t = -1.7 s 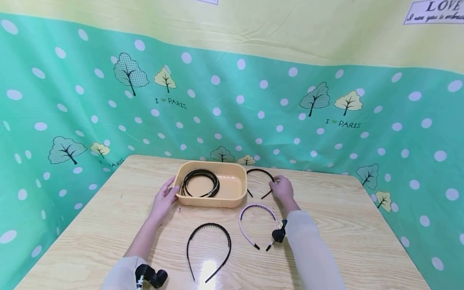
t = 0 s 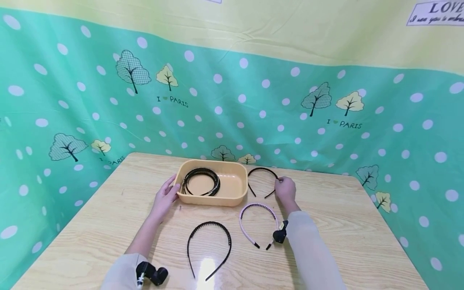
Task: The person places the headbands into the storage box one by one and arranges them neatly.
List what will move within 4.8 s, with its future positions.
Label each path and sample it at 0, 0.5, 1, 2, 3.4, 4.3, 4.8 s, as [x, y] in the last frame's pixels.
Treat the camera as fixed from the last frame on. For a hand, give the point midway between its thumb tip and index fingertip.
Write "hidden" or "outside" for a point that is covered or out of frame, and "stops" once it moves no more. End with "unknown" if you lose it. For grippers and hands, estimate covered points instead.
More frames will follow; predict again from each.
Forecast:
thin black headband: [262, 180] [266, 179] [268, 178] [269, 174] [258, 171] [253, 169] [249, 170]
right hand: [276, 180] [280, 179] [282, 179] [284, 175] [272, 171] [267, 170] [264, 170]

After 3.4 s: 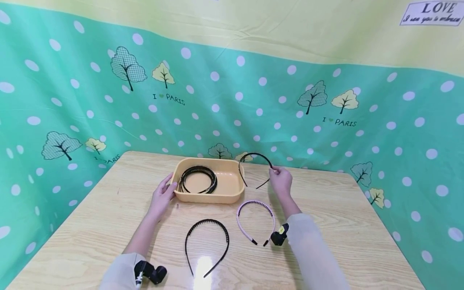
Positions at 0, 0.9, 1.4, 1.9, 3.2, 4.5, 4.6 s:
thin black headband: [255, 168] [250, 167] [246, 168] [242, 168] [232, 169] [218, 168] [218, 168]
right hand: [269, 169] [264, 167] [261, 168] [256, 168] [246, 167] [232, 167] [231, 167]

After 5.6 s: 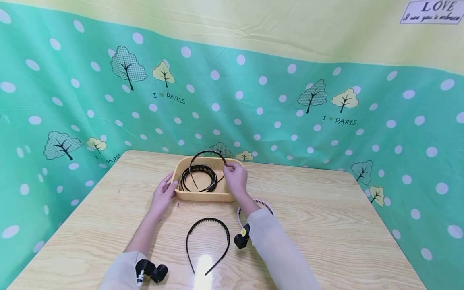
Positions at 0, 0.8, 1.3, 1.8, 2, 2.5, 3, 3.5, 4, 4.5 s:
thin black headband: [208, 168] [202, 170] [201, 173] [201, 174] [201, 174] [201, 175] [198, 177] stops
right hand: [221, 167] [215, 170] [214, 171] [214, 172] [214, 172] [214, 173] [210, 178] stops

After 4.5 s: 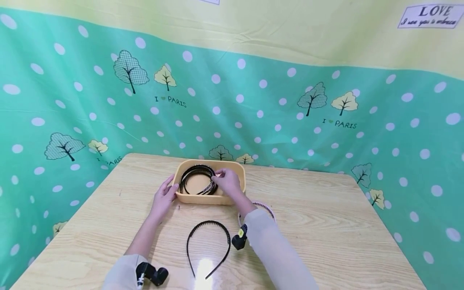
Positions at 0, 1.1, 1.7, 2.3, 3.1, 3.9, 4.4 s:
right hand: [210, 177] [217, 175] [226, 177] [232, 176] [245, 180] [253, 191] [257, 197]

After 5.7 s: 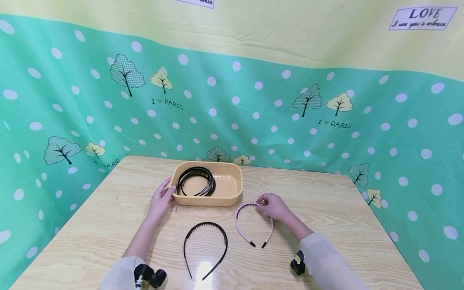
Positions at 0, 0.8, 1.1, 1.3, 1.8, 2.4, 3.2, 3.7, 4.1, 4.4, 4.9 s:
light pink headband with black tips: [254, 223] [254, 223] [253, 221] [253, 220] [253, 215] [253, 212] [255, 209] [258, 206] [258, 204] [258, 203] [256, 201]
right hand: [255, 207] [254, 207] [255, 205] [255, 205] [257, 200] [257, 196] [259, 192] [262, 190] [262, 188] stops

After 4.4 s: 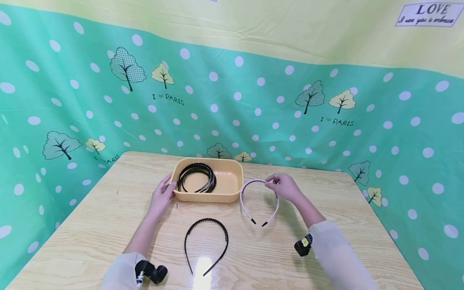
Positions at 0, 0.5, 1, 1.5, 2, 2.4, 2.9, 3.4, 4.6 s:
light pink headband with black tips: [260, 201] [257, 199] [255, 195] [252, 192] [251, 189] [250, 187] [250, 183] [249, 180] [245, 174]
right hand: [264, 185] [262, 183] [260, 180] [259, 178] [258, 175] [258, 173] [258, 170] [258, 166] [254, 161]

